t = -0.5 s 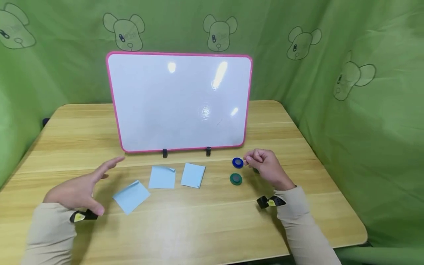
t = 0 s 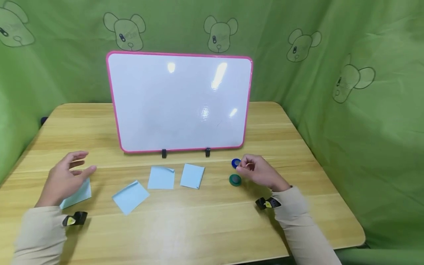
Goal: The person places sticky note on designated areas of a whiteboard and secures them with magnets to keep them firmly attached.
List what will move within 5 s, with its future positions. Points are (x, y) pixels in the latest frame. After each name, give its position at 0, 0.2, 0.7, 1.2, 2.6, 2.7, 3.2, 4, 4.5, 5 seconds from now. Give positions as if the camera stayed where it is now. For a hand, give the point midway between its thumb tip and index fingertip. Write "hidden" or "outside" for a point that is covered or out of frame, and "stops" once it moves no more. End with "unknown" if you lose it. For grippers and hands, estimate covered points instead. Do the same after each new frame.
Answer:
light blue sticky note: (79, 194) (79, 194) (75, 193) (76, 193) (77, 180) (79, 177) (85, 165) (95, 141) (100, 133) (115, 119)
green round magnet: (235, 180) (235, 180) (235, 180) (235, 180) (230, 165) (229, 163) (230, 149) (229, 131) (225, 121) (220, 114)
left hand: (105, 159) (99, 164) (89, 180) (90, 188) (89, 174) (91, 170) (96, 158) (99, 138) (109, 127) (122, 117)
right hand: (252, 169) (246, 168) (242, 174) (242, 181) (239, 166) (239, 163) (240, 149) (242, 129) (238, 120) (232, 112)

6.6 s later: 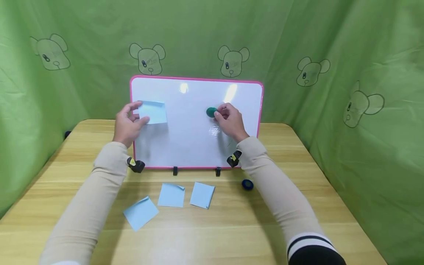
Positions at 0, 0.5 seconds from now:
green round magnet: (212, 112) (203, 107)
right hand: (226, 113) (217, 109)

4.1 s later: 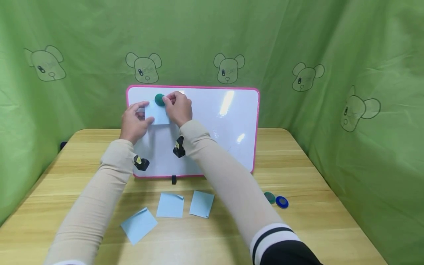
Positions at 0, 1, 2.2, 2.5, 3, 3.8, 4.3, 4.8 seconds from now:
left hand: (162, 111) (162, 111) (154, 128) (150, 144) (146, 165) (151, 195) (154, 211) (153, 210)
right hand: (176, 99) (180, 102) (218, 124) (239, 141) (255, 163) (256, 179) (255, 184) (253, 188)

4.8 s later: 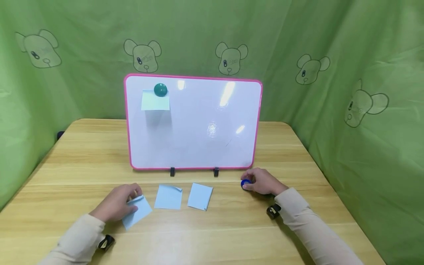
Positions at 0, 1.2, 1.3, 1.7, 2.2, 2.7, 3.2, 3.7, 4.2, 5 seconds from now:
light blue sticky note: (136, 212) (135, 186) (135, 186) (138, 179) (144, 170) (151, 160) (161, 151) (170, 145) (179, 138) (190, 130)
blue round magnet: (246, 184) (245, 179) (245, 178) (246, 170) (245, 160) (244, 154) (242, 148) (239, 143) (237, 138) (231, 128)
left hand: (151, 202) (143, 184) (144, 183) (144, 177) (149, 167) (156, 157) (167, 148) (176, 141) (185, 135) (197, 128)
right hand: (252, 182) (253, 180) (252, 178) (254, 170) (256, 162) (256, 155) (255, 148) (252, 142) (249, 137) (244, 127)

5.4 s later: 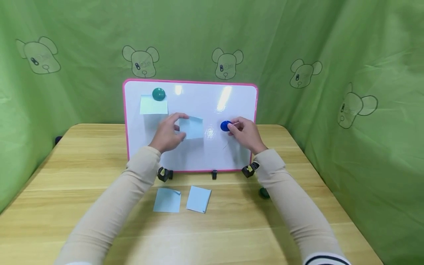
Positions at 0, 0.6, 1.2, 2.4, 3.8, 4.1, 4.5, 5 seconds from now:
light blue sticky note: (191, 127) (195, 121) (197, 117) (198, 109) (197, 105) stops
blue round magnet: (226, 126) (221, 120) (218, 114) (208, 104) (204, 94) stops
left hand: (198, 126) (202, 120) (204, 116) (203, 107) (201, 103) stops
right hand: (239, 125) (234, 119) (230, 114) (222, 104) (218, 94) stops

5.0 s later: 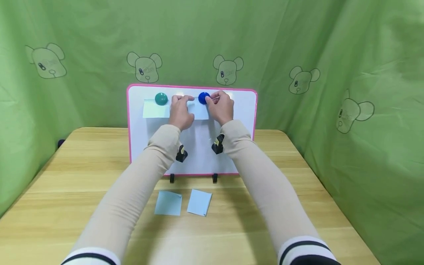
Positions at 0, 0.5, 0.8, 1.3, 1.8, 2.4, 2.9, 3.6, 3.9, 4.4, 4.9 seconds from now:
left hand: (203, 107) (203, 107) (203, 107) (204, 107) (204, 113) (195, 134) (187, 153) (184, 177) (183, 189) (177, 196) (173, 193)
right hand: (219, 98) (220, 99) (220, 100) (225, 104) (232, 115) (247, 133) (261, 149) (268, 173) (266, 184) (269, 192) (269, 191)

